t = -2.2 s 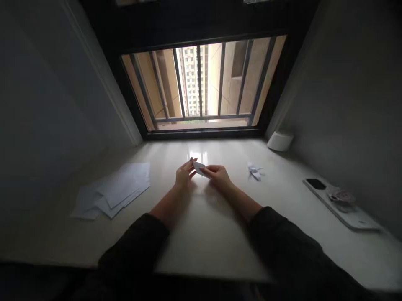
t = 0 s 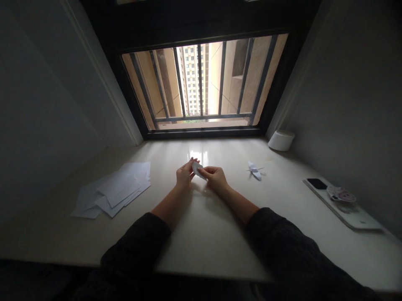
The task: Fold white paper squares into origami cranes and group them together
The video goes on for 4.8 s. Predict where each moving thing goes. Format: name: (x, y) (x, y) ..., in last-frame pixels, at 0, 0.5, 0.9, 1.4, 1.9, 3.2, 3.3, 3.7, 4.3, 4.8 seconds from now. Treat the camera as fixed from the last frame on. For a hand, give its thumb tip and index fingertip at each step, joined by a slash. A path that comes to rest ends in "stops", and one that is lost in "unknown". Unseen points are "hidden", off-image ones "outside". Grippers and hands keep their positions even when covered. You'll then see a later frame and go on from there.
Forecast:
partly folded white origami paper: (199, 169) (196, 169) (205, 161) (198, 163) (199, 163) (198, 163) (198, 162) (199, 162) (199, 163) (202, 163)
left hand: (194, 158)/(196, 160) (188, 157)/(192, 158) (197, 158)/(200, 160) (198, 160)/(199, 160) (199, 161)/(199, 160) (195, 159)/(195, 159) (194, 157)/(196, 158) (200, 161)/(198, 155) (200, 161)/(198, 155) (205, 167)/(204, 157)
right hand: (199, 169)/(199, 173) (198, 170)/(198, 174) (209, 162)/(207, 160) (203, 167)/(201, 161) (206, 165)/(205, 162) (205, 169)/(201, 168) (205, 168)/(202, 167) (202, 168)/(203, 168) (206, 165)/(205, 165) (207, 167)/(204, 160)

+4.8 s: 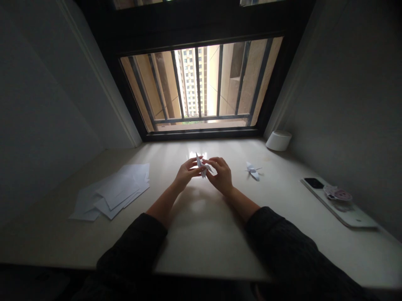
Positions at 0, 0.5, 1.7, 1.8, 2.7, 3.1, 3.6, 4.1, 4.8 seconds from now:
right hand: (206, 168)/(203, 161) (207, 169)/(203, 165) (207, 167)/(210, 168) (207, 169)/(208, 169) (203, 172)/(202, 165) stops

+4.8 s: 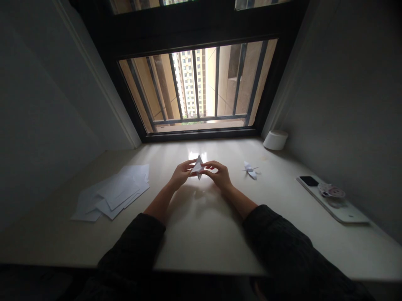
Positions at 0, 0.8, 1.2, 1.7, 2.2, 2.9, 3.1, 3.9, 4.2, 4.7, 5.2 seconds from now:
left hand: (199, 171)/(199, 159) (200, 171)/(200, 160) (205, 175)/(202, 159) (200, 170)/(201, 166) (201, 170)/(203, 168) (202, 167)/(203, 166) (202, 167)/(203, 165) (202, 168)/(203, 167) (202, 169)/(202, 168) (200, 167)/(198, 163) (199, 166)/(198, 163)

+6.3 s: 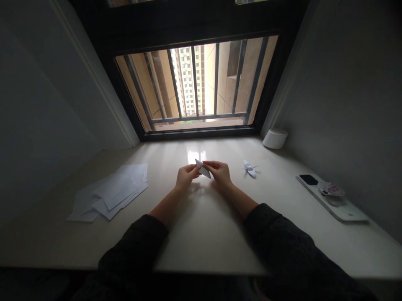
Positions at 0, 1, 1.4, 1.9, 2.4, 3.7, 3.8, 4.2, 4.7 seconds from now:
left hand: (202, 166)/(203, 167) (199, 163)/(199, 165) (198, 163)/(199, 165) (200, 167)/(200, 169) (196, 163)/(197, 163) (187, 156)/(192, 158) (196, 161)/(198, 163) (199, 166)/(198, 169) (200, 167)/(199, 172)
right hand: (204, 165)/(203, 162) (202, 165)/(201, 167) (200, 170)/(199, 171) (199, 171)/(201, 175) (198, 172)/(200, 176) (199, 169)/(201, 173) (201, 167)/(201, 171) (202, 166)/(202, 169) (202, 165)/(202, 167)

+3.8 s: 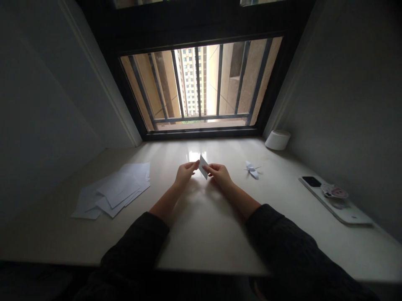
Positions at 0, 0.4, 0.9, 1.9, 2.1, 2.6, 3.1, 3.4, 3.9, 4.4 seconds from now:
left hand: (198, 161)/(201, 163) (202, 165)/(200, 169) (202, 167)/(201, 171) (203, 165)/(203, 165) (203, 167)/(203, 167) (206, 171)/(204, 162) (205, 172)/(204, 167) (205, 173)/(204, 168) (205, 171)/(205, 168) (205, 169)/(204, 168)
right hand: (204, 166)/(203, 171) (205, 166)/(204, 168) (205, 165)/(205, 167) (206, 167)/(203, 163) (206, 174)/(203, 166) (209, 172)/(207, 163) (208, 172)/(206, 164) (209, 173)/(206, 165) (209, 170)/(206, 167) (208, 168)/(207, 167)

